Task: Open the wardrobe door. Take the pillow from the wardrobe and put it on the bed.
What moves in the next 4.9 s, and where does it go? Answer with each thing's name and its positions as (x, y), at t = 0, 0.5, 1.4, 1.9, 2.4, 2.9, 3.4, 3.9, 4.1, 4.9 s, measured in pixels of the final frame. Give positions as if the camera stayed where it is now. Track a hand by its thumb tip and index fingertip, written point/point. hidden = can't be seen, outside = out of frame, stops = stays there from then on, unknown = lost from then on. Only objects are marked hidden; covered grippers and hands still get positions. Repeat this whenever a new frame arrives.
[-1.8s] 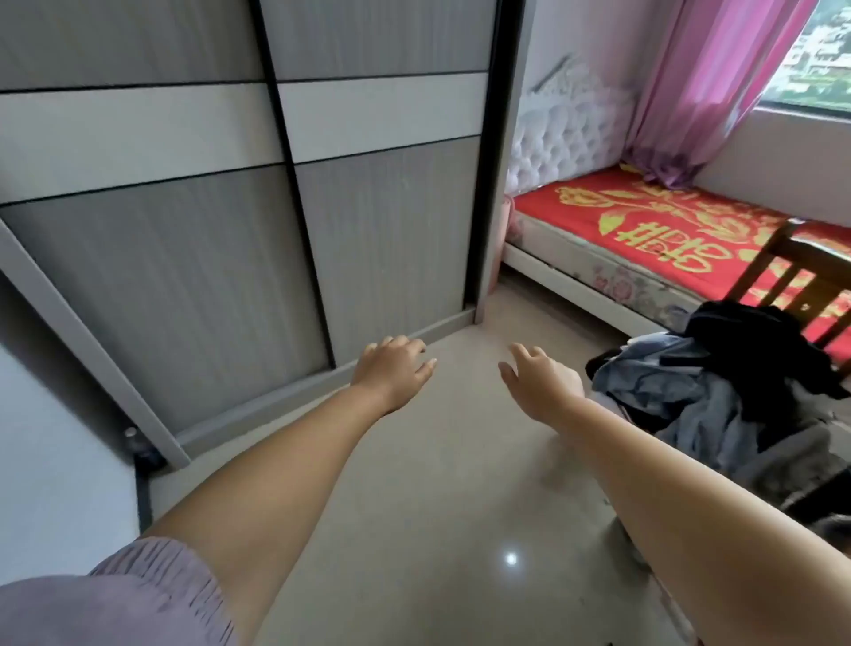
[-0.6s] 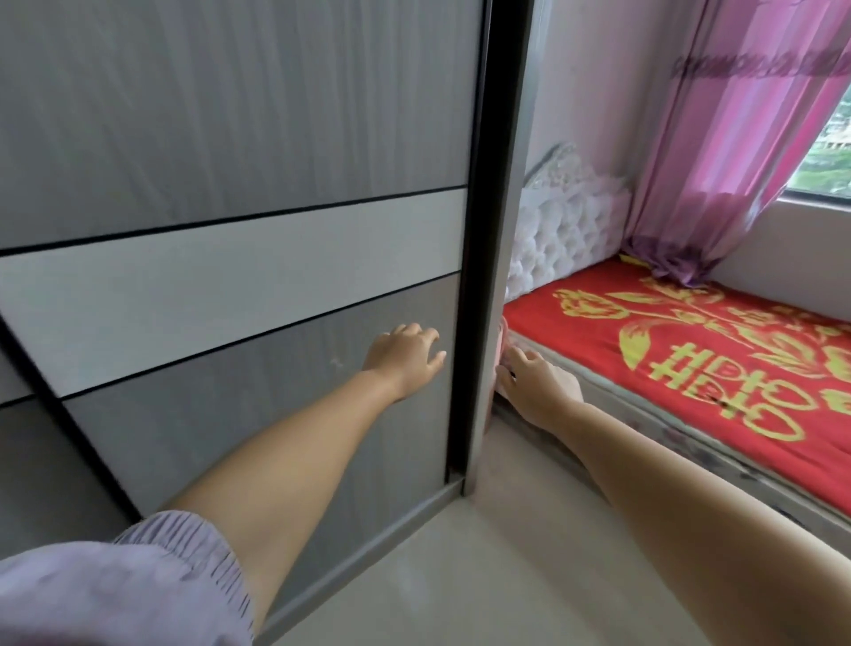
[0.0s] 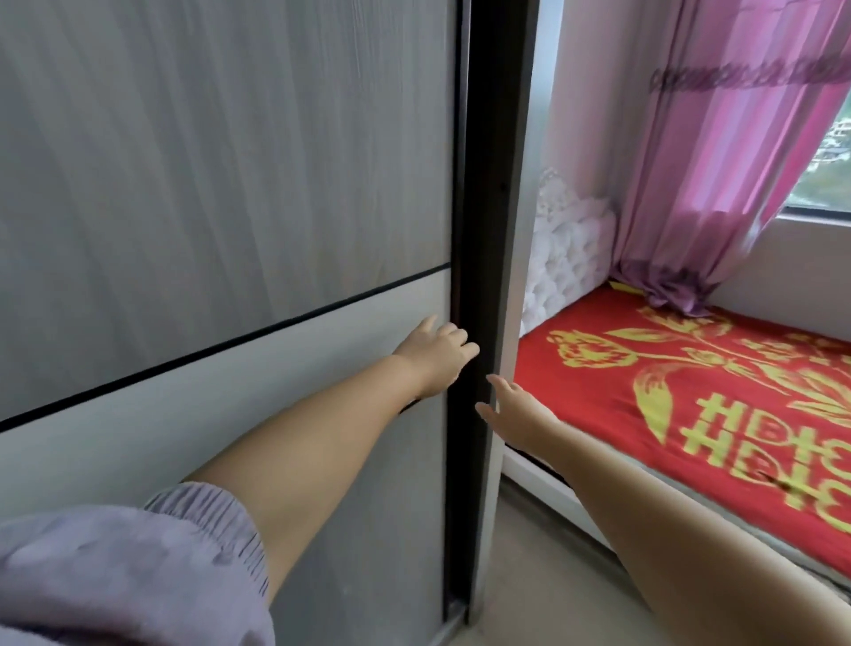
grey sliding wardrobe door with white stripe: (233, 353) (258, 351) outside outside hidden hidden outside outside outside hidden
left hand: (453, 361)/(468, 344) (448, 317)/(446, 309) (244, 421)/(244, 412) outside outside outside (37, 583)/(54, 539) (256, 545)/(255, 512) (275, 516)/(271, 491) (258, 532)/(245, 523)
right hand: (476, 400)/(489, 371) (441, 373)/(446, 353) (256, 481)/(280, 452) (50, 608)/(91, 578) outside outside (170, 524)/(185, 533) (316, 520)/(317, 480) (330, 492)/(330, 464) (322, 493)/(320, 476)

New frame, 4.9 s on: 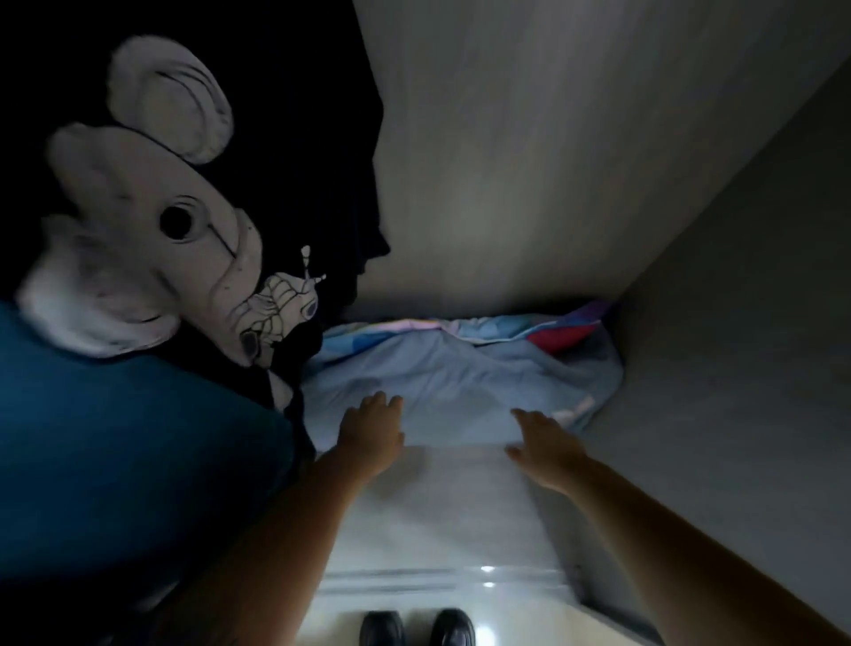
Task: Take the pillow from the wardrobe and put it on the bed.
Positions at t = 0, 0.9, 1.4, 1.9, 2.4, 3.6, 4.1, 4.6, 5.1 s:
plain blue pillow: (459, 389) (456, 417) (496, 374) (517, 501) outside hidden hidden hidden hidden
left hand: (402, 430)/(394, 398) (386, 432)/(386, 415) (407, 349)/(406, 312) (414, 383)/(422, 357) outside unknown
right hand: (505, 442)/(514, 403) (506, 396)/(500, 388) (562, 342)/(548, 336) (601, 511)/(602, 482) outside unknown

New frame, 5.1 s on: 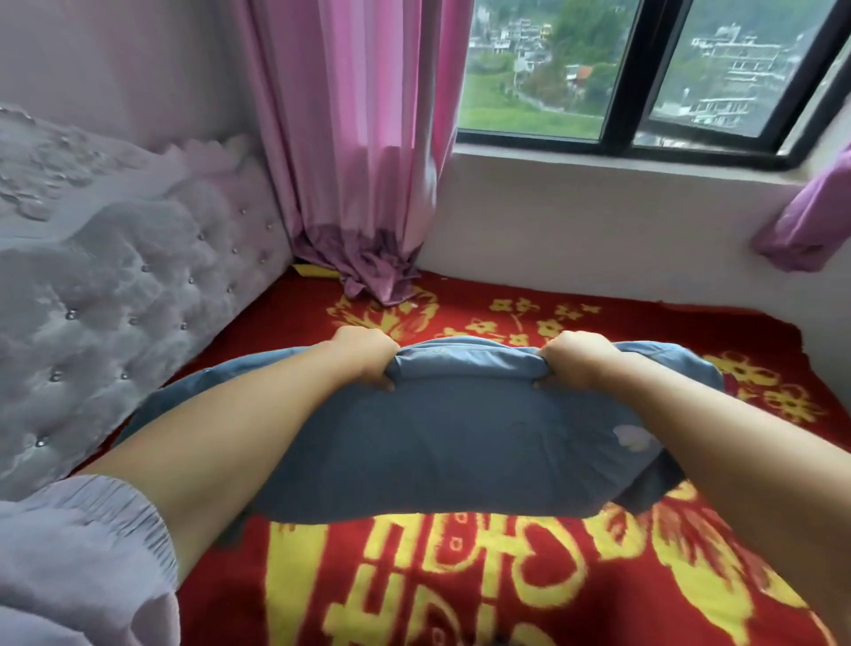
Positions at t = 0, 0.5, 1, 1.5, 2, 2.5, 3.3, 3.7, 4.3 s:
plain blue pillow: (445, 433) (467, 342) (432, 340) (347, 297) (378, 258) (353, 228) (299, 240) (306, 233) (324, 273)
left hand: (391, 391)/(386, 367) (423, 312)/(409, 299) (368, 312)/(356, 301) (276, 277)/(260, 271) (324, 229)/(312, 230) (300, 212)/(286, 213) (246, 239)/(242, 240) (258, 229)/(256, 234) (269, 253)/(262, 262)
right hand: (529, 382)/(541, 364) (528, 302)/(536, 295) (465, 282)/(477, 274) (376, 250)/(386, 245) (393, 194)/(400, 187) (363, 169)/(368, 165) (289, 190)/(290, 186) (303, 183)/(307, 178) (302, 218)/(300, 218)

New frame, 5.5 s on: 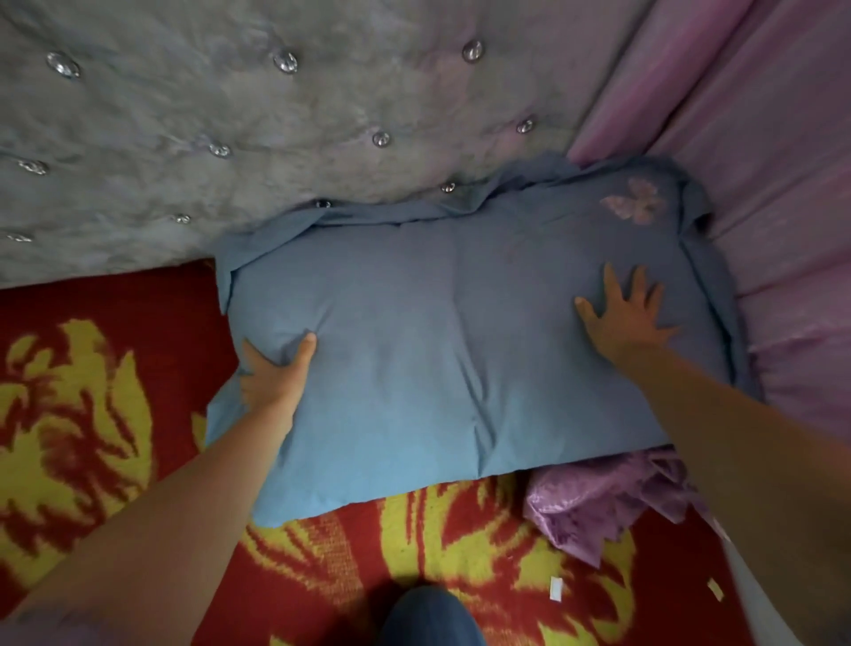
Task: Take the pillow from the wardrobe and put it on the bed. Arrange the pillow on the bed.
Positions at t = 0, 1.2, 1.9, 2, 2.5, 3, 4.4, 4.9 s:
left hand: (311, 336)/(247, 342) outside (592, 478)/(540, 420) (626, 546)/(573, 471) (86, 396)/(117, 368) outside outside unknown
right hand: (577, 300)/(608, 268) outside outside/(820, 584) outside outside/(433, 577) outside outside unknown

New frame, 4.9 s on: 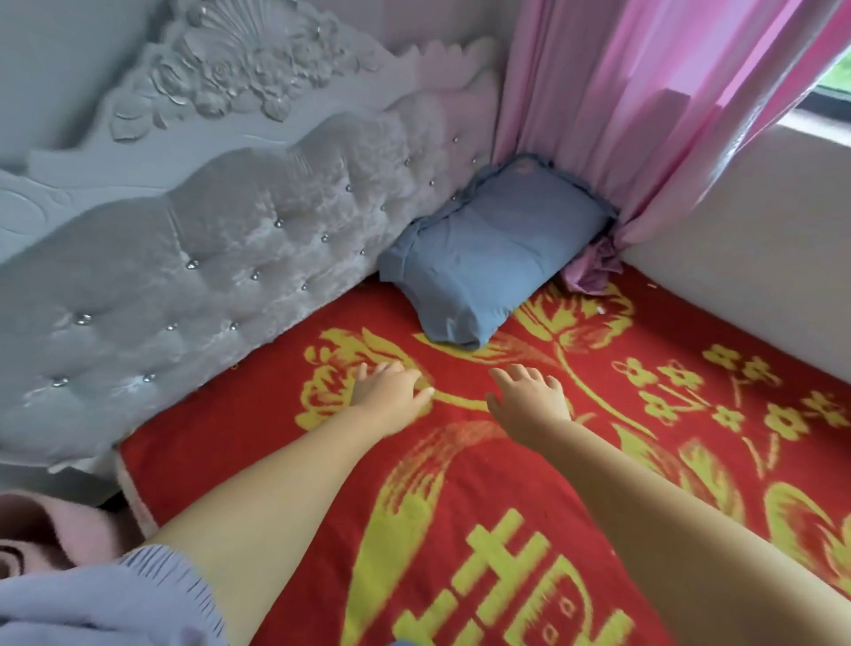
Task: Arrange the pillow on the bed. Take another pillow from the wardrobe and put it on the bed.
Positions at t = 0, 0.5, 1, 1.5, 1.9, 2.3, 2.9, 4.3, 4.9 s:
left hand: (430, 386)/(416, 376) (479, 504)/(458, 490) (315, 553)/(302, 538) outside outside outside unknown
right hand: (487, 390)/(492, 369) (554, 496)/(545, 472) (383, 533)/(385, 503) outside outside outside outside outside outside

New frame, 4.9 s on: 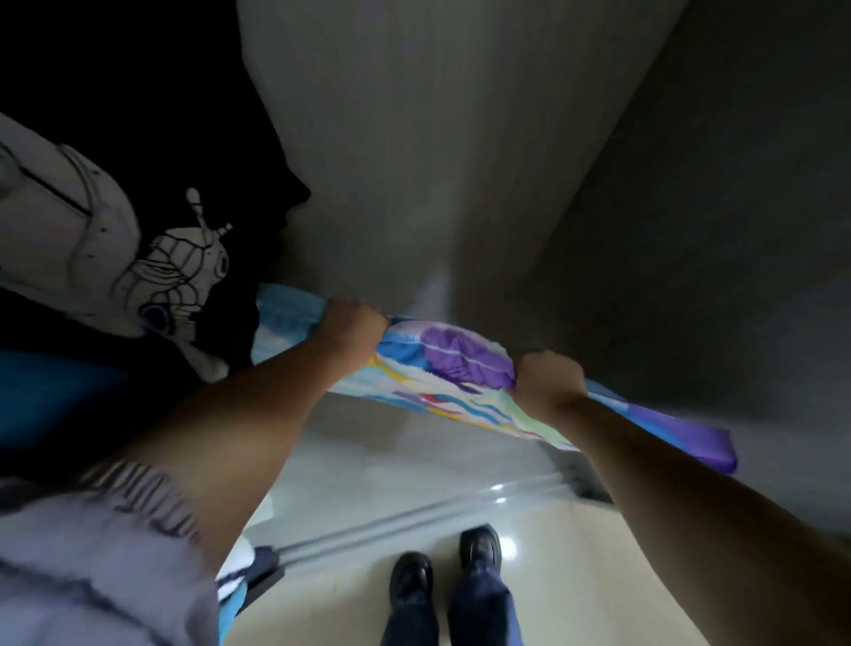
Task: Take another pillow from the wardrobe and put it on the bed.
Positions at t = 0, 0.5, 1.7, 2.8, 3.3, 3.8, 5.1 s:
multicolored feather-print pillow: (445, 380) (690, 637) hidden outside outside outside outside
left hand: (371, 327)/(373, 322) (584, 505)/(600, 485) outside outside outside outside outside
right hand: (516, 373)/(518, 369) outside unknown

